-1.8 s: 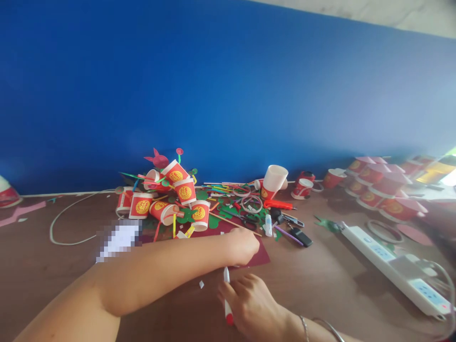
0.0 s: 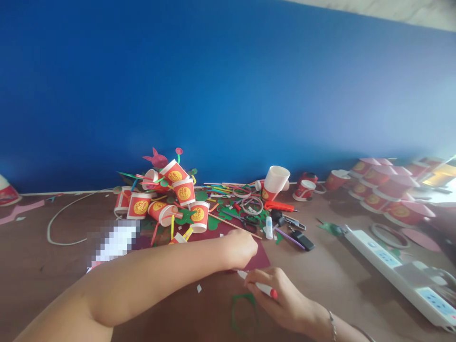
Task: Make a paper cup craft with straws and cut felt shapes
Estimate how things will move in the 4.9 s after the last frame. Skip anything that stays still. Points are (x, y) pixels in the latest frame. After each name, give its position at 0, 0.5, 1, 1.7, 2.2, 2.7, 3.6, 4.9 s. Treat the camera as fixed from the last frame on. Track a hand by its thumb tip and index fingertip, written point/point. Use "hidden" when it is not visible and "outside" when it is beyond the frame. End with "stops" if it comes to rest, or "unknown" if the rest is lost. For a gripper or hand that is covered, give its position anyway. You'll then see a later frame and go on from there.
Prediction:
white marker with red end: (257, 284) (263, 258) (256, 227) (251, 227) (241, 231) (246, 225) (246, 226) (259, 245)
left hand: (238, 262)/(241, 261) (243, 259)/(243, 260) (235, 264)/(239, 261) (243, 267)/(243, 252) (238, 268)/(236, 253) (242, 268)/(241, 253) stops
right hand: (251, 284)/(249, 291) (255, 254)/(256, 267) (251, 225)/(245, 225) (246, 228)/(242, 230) (238, 234)/(233, 235) (242, 227)/(238, 227) (242, 227)/(238, 228) (253, 240)/(259, 249)

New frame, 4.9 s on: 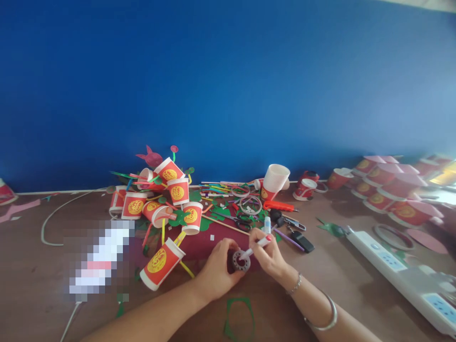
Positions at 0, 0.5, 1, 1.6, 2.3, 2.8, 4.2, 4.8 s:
white marker with red end: (256, 247) (251, 249) (248, 243) (240, 260) (256, 256) (250, 230) (268, 239) (268, 248)
small white tape roll: (241, 261) (241, 261) (241, 261) (241, 261) (241, 261) (243, 262) (252, 261) (252, 260)
left hand: (239, 273)/(239, 253) (239, 273)/(238, 251) (241, 273)/(238, 250) (234, 270)/(236, 248) (241, 272)/(237, 246) (241, 274)/(240, 246) (250, 274)/(249, 249) (252, 272)/(247, 252)
right hand: (250, 241)/(256, 251) (247, 245)/(252, 252) (244, 243)/(249, 248) (239, 257)/(237, 259) (247, 254)/(249, 264) (257, 228)/(249, 229) (265, 229)/(266, 242) (260, 242)/(269, 253)

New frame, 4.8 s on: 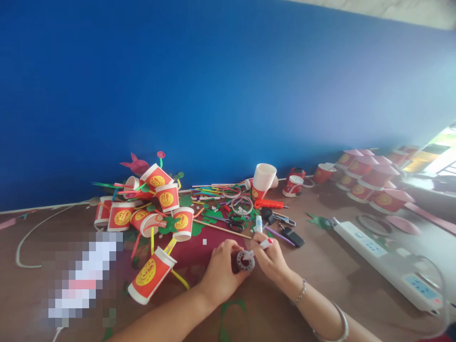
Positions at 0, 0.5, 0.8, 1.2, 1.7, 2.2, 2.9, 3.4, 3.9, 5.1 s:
white marker with red end: (260, 247) (255, 249) (248, 242) (236, 249) (259, 266) (250, 245) (252, 249) (253, 211) (227, 197) (227, 225)
small white tape roll: (245, 260) (245, 261) (245, 263) (244, 262) (243, 260) (246, 262) (242, 260) (246, 220) hidden (247, 223)
left hand: (246, 272)/(240, 253) (244, 273)/(238, 253) (244, 273)/(239, 250) (241, 271)/(238, 252) (248, 269)/(239, 253) (245, 272)/(239, 252) (241, 271)/(238, 250) (217, 246)/(218, 233) (210, 232)/(210, 230) (254, 305)/(248, 300)
right hand: (251, 242)/(261, 252) (248, 243)/(256, 251) (245, 242)/(250, 250) (239, 251)/(241, 254) (250, 259)/(249, 268) (243, 240)/(251, 251) (261, 276)/(241, 254) (249, 230)/(242, 215) (229, 208)/(223, 199) (233, 217)/(222, 222)

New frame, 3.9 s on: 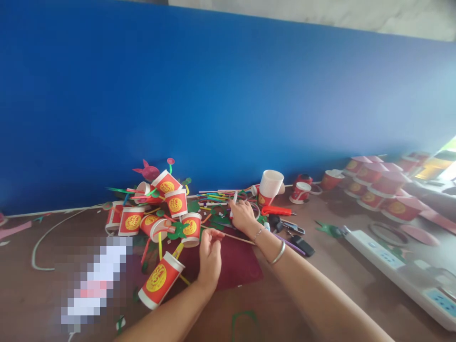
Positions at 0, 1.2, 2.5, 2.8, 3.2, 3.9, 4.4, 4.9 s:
white marker with red end: (234, 203) (234, 231) (240, 253) (239, 255) (239, 256) (238, 258) (238, 256) (240, 255)
red marker cap: hidden (264, 316) (206, 236) stops
left hand: (218, 239)/(218, 236) (265, 316)/(259, 311) (203, 233)/(208, 244) stops
right hand: (236, 215)/(230, 205) (240, 224)/(229, 229) (222, 253)/(231, 256) (223, 255)/(234, 258) (224, 257)/(234, 260) (223, 259)/(232, 263) (224, 257)/(232, 261) (226, 255)/(234, 259)

